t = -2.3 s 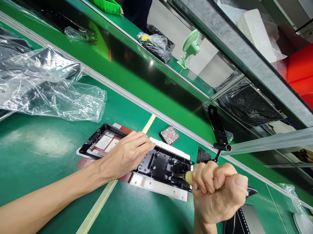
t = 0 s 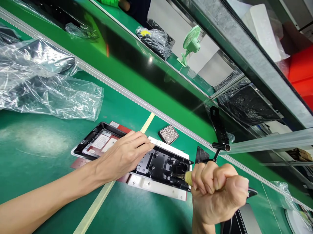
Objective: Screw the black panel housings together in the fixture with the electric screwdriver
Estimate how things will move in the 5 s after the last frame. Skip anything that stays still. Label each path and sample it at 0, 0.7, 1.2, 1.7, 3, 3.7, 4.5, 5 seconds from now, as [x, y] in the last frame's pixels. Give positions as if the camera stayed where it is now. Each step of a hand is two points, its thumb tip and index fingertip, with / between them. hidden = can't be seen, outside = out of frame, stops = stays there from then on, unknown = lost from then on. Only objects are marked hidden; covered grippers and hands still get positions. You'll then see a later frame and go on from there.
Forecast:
right hand: [242, 174]/[220, 191] [241, 174]/[220, 192] [240, 173]/[221, 191] [239, 173]/[219, 191] [235, 172]/[219, 192] stops

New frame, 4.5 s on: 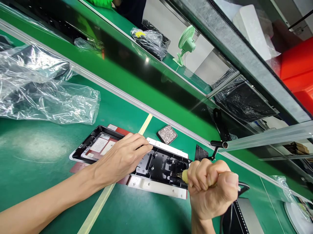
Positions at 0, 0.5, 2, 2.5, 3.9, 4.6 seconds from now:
left hand: [144, 149]/[153, 150] [143, 149]/[152, 150] [142, 149]/[152, 151] [147, 154]/[149, 157] [146, 158]/[148, 161] [147, 157]/[148, 160]
right hand: [227, 169]/[213, 187] [228, 170]/[214, 188] [230, 172]/[213, 189] stops

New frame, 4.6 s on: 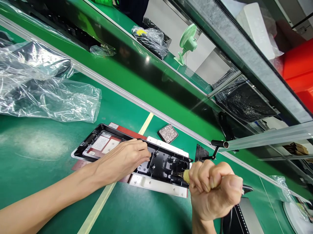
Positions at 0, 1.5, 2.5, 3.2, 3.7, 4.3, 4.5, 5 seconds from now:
yellow-handled corded electric tool: [193, 177] [198, 180] [196, 180] [194, 181] [217, 174] [204, 163] stops
right hand: [233, 171]/[217, 189] [230, 171]/[217, 191] [226, 171]/[214, 190] [224, 177]/[212, 194] [256, 165]/[239, 183] [235, 149]/[221, 165] [234, 148]/[218, 164] [228, 145]/[212, 160]

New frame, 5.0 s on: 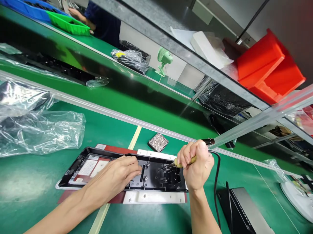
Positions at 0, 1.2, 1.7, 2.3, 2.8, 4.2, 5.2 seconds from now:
yellow-handled corded electric tool: [186, 161] [187, 162] [188, 162] [191, 159] hidden [183, 163] [196, 148]
left hand: [138, 168]/[141, 174] [139, 172]/[141, 170] [138, 173]/[140, 171] [136, 173]/[139, 173] [125, 176]/[139, 173] [139, 171]/[142, 171] [203, 137]/[195, 147]
right hand: [201, 142]/[193, 158] [194, 141]/[187, 157] [194, 140]/[187, 157] [193, 142]/[188, 159] unknown

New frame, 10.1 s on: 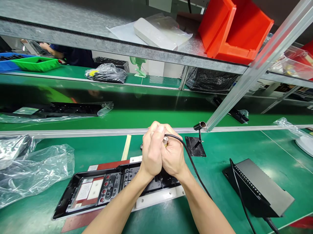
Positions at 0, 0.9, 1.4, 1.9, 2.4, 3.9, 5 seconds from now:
left hand: [162, 125]/[171, 141] [161, 125]/[165, 142] [162, 126]/[165, 143] [161, 128]/[162, 143] [161, 128]/[166, 142] stops
right hand: [155, 135]/[149, 136] [156, 136]/[159, 145] [158, 136]/[161, 146] [157, 137]/[159, 145] [157, 138]/[161, 145] [158, 138]/[162, 146] [158, 138]/[163, 147]

